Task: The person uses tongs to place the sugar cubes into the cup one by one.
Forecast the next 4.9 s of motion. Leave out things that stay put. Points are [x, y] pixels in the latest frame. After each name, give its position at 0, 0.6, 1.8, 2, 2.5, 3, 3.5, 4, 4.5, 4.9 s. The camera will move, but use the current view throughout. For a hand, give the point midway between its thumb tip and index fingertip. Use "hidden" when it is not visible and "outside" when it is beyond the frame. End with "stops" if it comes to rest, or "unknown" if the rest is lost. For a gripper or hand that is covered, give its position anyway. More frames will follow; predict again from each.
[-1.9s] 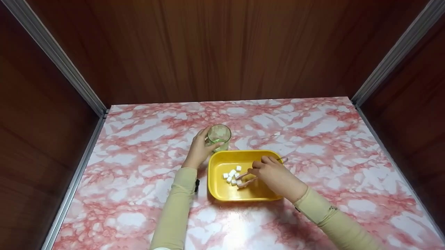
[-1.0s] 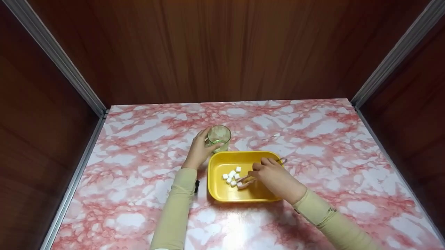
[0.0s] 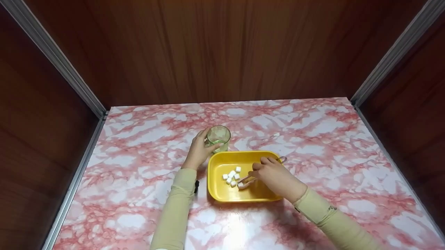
pink tongs: [250, 178] [254, 177] [260, 165] [259, 163] [257, 160] [255, 155] [250, 147] [247, 141] [245, 137] [240, 131]
white sugar cube: [241, 185] [244, 183] [248, 171] [247, 169] [245, 166] [243, 160] [237, 154] [235, 146] [232, 140] [227, 135]
right hand: [258, 173] [262, 172] [267, 160] [267, 158] [266, 156] [264, 150] [260, 142] [256, 136] [254, 131] [248, 127]

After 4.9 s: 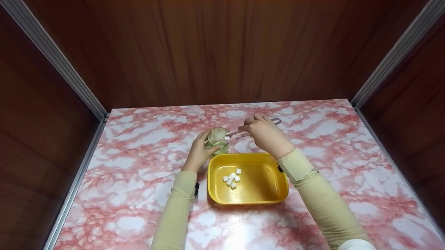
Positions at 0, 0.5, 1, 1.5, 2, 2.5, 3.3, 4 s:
pink tongs: [241, 133] [237, 132] [236, 133] [236, 134] [237, 134] [240, 138] [245, 149] [248, 158]
right hand: [248, 129] [246, 128] [244, 130] [245, 130] [246, 130] [248, 134] [254, 143] [258, 151]

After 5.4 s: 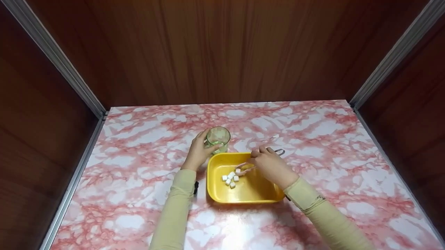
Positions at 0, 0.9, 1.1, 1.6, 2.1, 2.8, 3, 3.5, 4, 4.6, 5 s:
pink tongs: [250, 165] [249, 165] [249, 166] [250, 166] [250, 166] [255, 162] [255, 160] [254, 153] [252, 147] [247, 138] [242, 133]
white sugar cube: [238, 171] [238, 171] [238, 171] [238, 171] [239, 172] [243, 167] [243, 164] [242, 158] [241, 151] [235, 141] [229, 136]
right hand: [257, 161] [255, 163] [255, 163] [255, 163] [256, 163] [263, 157] [264, 155] [262, 149] [263, 141] [254, 132] [249, 129]

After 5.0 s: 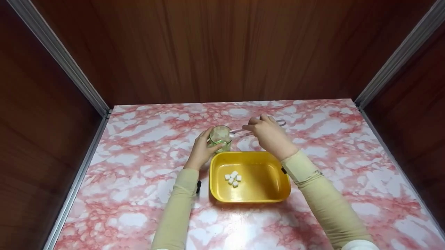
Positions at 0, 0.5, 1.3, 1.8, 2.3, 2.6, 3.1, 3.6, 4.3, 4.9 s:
pink tongs: [245, 132] [240, 132] [239, 133] [239, 133] [240, 133] [242, 135] [248, 139] [250, 149] [253, 166] [249, 175]
right hand: [253, 128] [249, 128] [248, 129] [248, 129] [250, 129] [251, 130] [255, 134] [259, 143] [263, 159] [258, 169]

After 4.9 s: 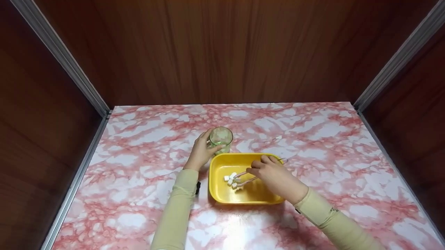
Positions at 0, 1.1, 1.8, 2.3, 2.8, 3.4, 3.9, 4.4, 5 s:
pink tongs: [248, 176] [246, 180] [246, 181] [246, 182] [246, 182] [249, 181] [255, 177] [257, 171] [257, 165]
white sugar cube: [234, 185] [234, 185] [236, 188] [236, 189] [236, 189] [240, 188] [245, 183] [247, 178] [245, 170]
right hand: [257, 171] [252, 177] [253, 178] [253, 178] [253, 178] [256, 177] [261, 173] [264, 167] [265, 160]

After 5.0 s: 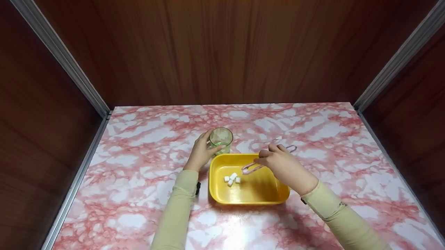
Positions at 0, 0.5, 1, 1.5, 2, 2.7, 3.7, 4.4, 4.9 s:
pink tongs: [257, 165] [256, 160] [252, 152] [249, 144] [245, 135] [239, 132] [238, 134] [242, 139] [248, 149]
white sugar cube: [245, 171] [244, 165] [240, 159] [237, 150] [233, 141] [227, 137] [221, 143] stops
right hand: [265, 161] [262, 157] [260, 148] [257, 139] [252, 131] [248, 129] [246, 130] [252, 134] [257, 142]

